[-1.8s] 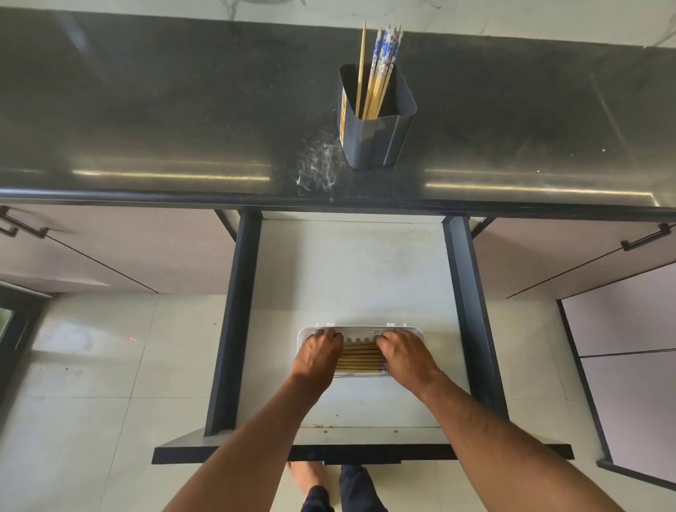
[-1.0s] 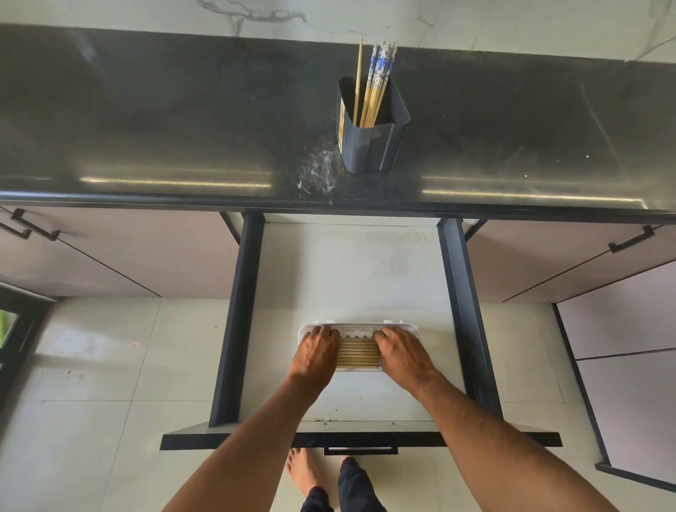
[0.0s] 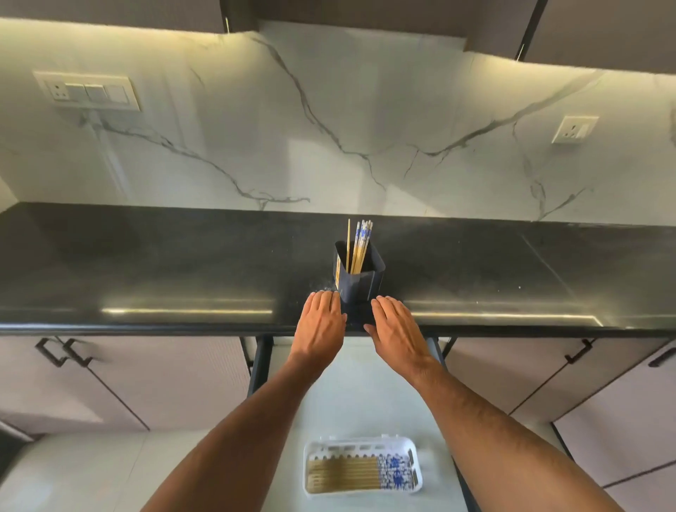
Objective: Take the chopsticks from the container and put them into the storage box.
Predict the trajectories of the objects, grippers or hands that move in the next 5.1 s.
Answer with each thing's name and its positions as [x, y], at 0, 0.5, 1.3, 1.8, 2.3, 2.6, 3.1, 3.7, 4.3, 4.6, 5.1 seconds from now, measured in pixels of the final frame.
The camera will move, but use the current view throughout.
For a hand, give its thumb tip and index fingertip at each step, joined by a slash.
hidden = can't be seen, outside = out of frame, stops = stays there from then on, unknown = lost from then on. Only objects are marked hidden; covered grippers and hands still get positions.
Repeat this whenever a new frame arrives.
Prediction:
bunch of wooden chopsticks with blue-white ends: [360, 251] [360, 251] [366, 233] [366, 233] [367, 236] [365, 242] [366, 249] [372, 209] [374, 233] [367, 256] [367, 313]
left hand: [344, 311]/[337, 296] [354, 258]/[353, 251] [360, 241]/[361, 235] [361, 240]/[362, 232] [362, 243]/[365, 233] [358, 247]/[361, 234] [362, 239]/[358, 233] [372, 213]/[379, 216] [373, 248]/[376, 254] [356, 269]/[354, 275] [347, 324]/[352, 316]
right hand: [366, 325]/[376, 301] [365, 256]/[367, 244] [362, 235]/[366, 226] [364, 238]/[365, 232] [368, 236]/[367, 231] [364, 237]/[362, 234] [364, 227]/[365, 226] [385, 180]/[388, 156] [392, 197]/[402, 170] [392, 228]/[414, 193] [387, 320]/[382, 316]

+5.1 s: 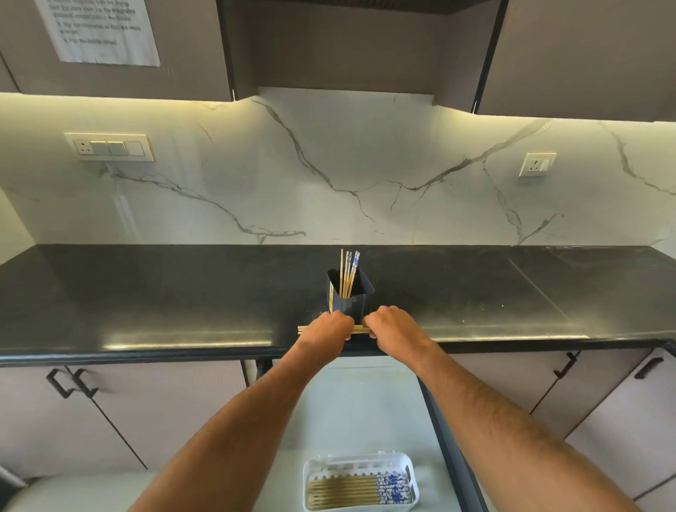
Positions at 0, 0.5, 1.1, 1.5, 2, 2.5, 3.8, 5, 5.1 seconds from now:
bunch of wooden chopsticks with blue-white ends: [357, 329] [358, 407] [358, 474] [356, 476] [355, 477] [356, 481] hidden hidden hidden
left hand: [339, 339]/[344, 332] [337, 404]/[339, 405] [332, 511]/[337, 507] [328, 483]/[335, 477] [324, 486]/[334, 477] [322, 483]/[334, 472] [333, 398]/[327, 378] [346, 269]/[343, 258] [345, 269]/[343, 258]
right hand: [374, 334]/[370, 330] [384, 403]/[375, 405] [387, 477]/[374, 476] [384, 487]/[372, 480] [397, 502]/[384, 493] [388, 476]/[378, 477] [381, 400]/[387, 376] [360, 262]/[368, 247] [358, 257]/[367, 245]

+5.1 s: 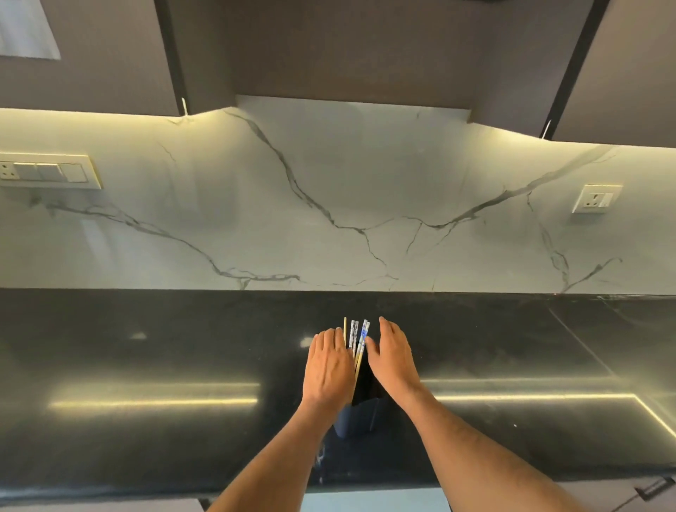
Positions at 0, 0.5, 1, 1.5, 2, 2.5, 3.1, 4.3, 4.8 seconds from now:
bunch of wooden chopsticks with blue-white ends: [356, 350] [351, 361] [351, 363] [356, 363] [352, 308] [336, 325] [318, 331] [324, 329] [344, 363]
left hand: [350, 359]/[347, 342] [340, 337]/[344, 344] [340, 339]/[347, 348] [343, 334]/[344, 336] [327, 309]/[334, 311] [314, 329]/[327, 331] [295, 321]/[301, 319] [323, 327]/[327, 318] [322, 377]/[329, 361]
right hand: [368, 339]/[381, 318] [348, 336]/[359, 321] [345, 334]/[347, 324] [357, 325]/[351, 320] [363, 273]/[357, 262] [356, 306]/[349, 297] [370, 332]/[359, 307] [347, 359]/[346, 371] [371, 374]/[369, 368]

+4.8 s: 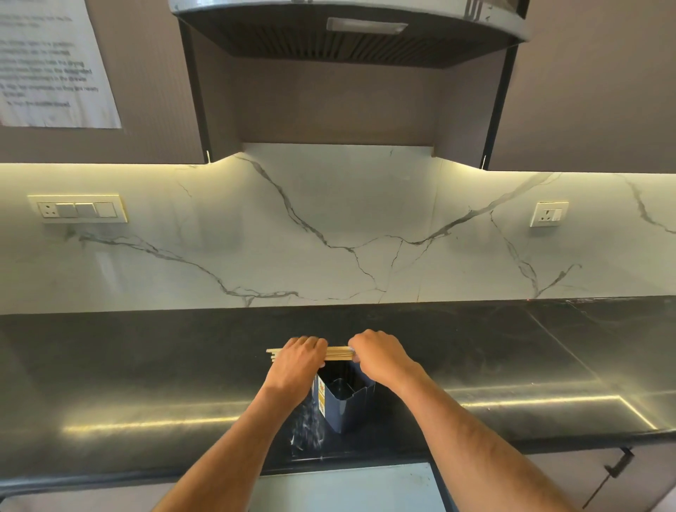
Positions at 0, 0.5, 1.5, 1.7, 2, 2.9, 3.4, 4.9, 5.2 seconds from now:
bunch of wooden chopsticks with blue-white ends: [337, 354] [340, 363] [353, 387] [353, 409] [358, 486] outside outside outside outside
left hand: [319, 362]/[324, 348] [319, 372]/[323, 370] [327, 399]/[332, 383] [317, 423]/[325, 407] [313, 488]/[321, 490] outside outside outside outside
right hand: [357, 356]/[356, 352] [387, 318]/[375, 341] [374, 391]/[371, 389] [387, 411]/[380, 415] [411, 494]/[398, 504] outside outside outside outside

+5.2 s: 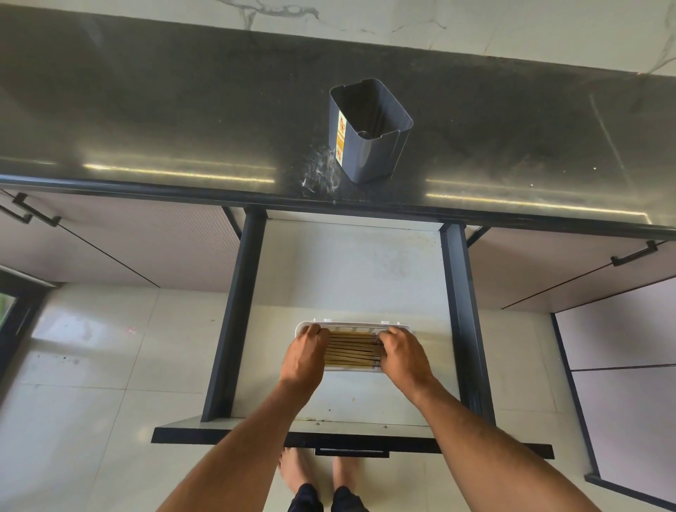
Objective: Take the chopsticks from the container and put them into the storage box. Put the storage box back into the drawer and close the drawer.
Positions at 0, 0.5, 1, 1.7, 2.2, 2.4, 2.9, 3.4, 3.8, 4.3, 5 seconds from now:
kitchen drawer with black handle: [351, 327] [351, 327] [351, 327] [351, 327] [351, 327] [351, 327] [351, 327] [351, 327] [351, 327] [354, 330] [352, 262]
left hand: [321, 343]/[327, 333] [293, 330]/[302, 338] [300, 343]/[303, 348] [302, 350]/[301, 346] [305, 351]/[303, 345] [304, 349]/[305, 345] [311, 348]/[302, 340] [318, 393]/[313, 369] [317, 499]/[326, 474] [331, 466]/[348, 444] [341, 359]/[349, 348]
right hand: [379, 350]/[377, 339] [429, 327]/[412, 345] [403, 346]/[406, 348] [390, 365]/[403, 354] [395, 354]/[404, 353] [398, 355]/[404, 355] [402, 346]/[415, 349] [382, 396]/[404, 370] [366, 508]/[367, 478] [367, 461]/[358, 449] [370, 345]/[362, 345]

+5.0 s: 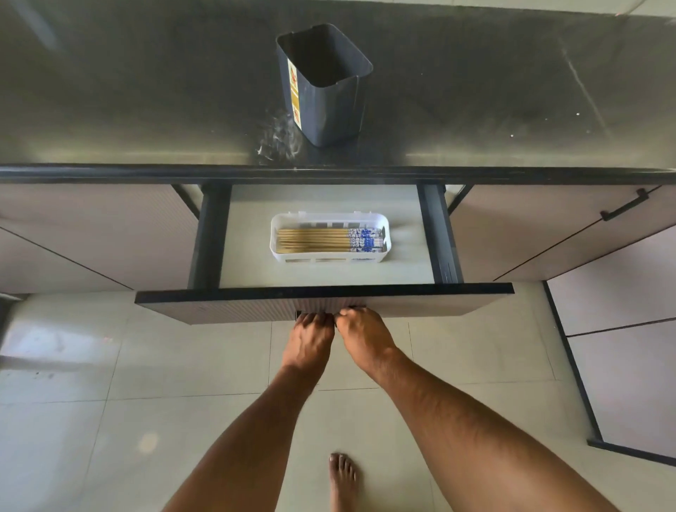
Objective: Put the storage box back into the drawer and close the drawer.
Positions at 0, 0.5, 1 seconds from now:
kitchen drawer with black handle: [325, 238] [322, 212] [323, 210]
left hand: [319, 343]/[327, 331] [317, 256]/[324, 246] [315, 231]/[323, 218]
right hand: [350, 325]/[341, 326] [340, 242]/[337, 237] [334, 222]/[336, 212]

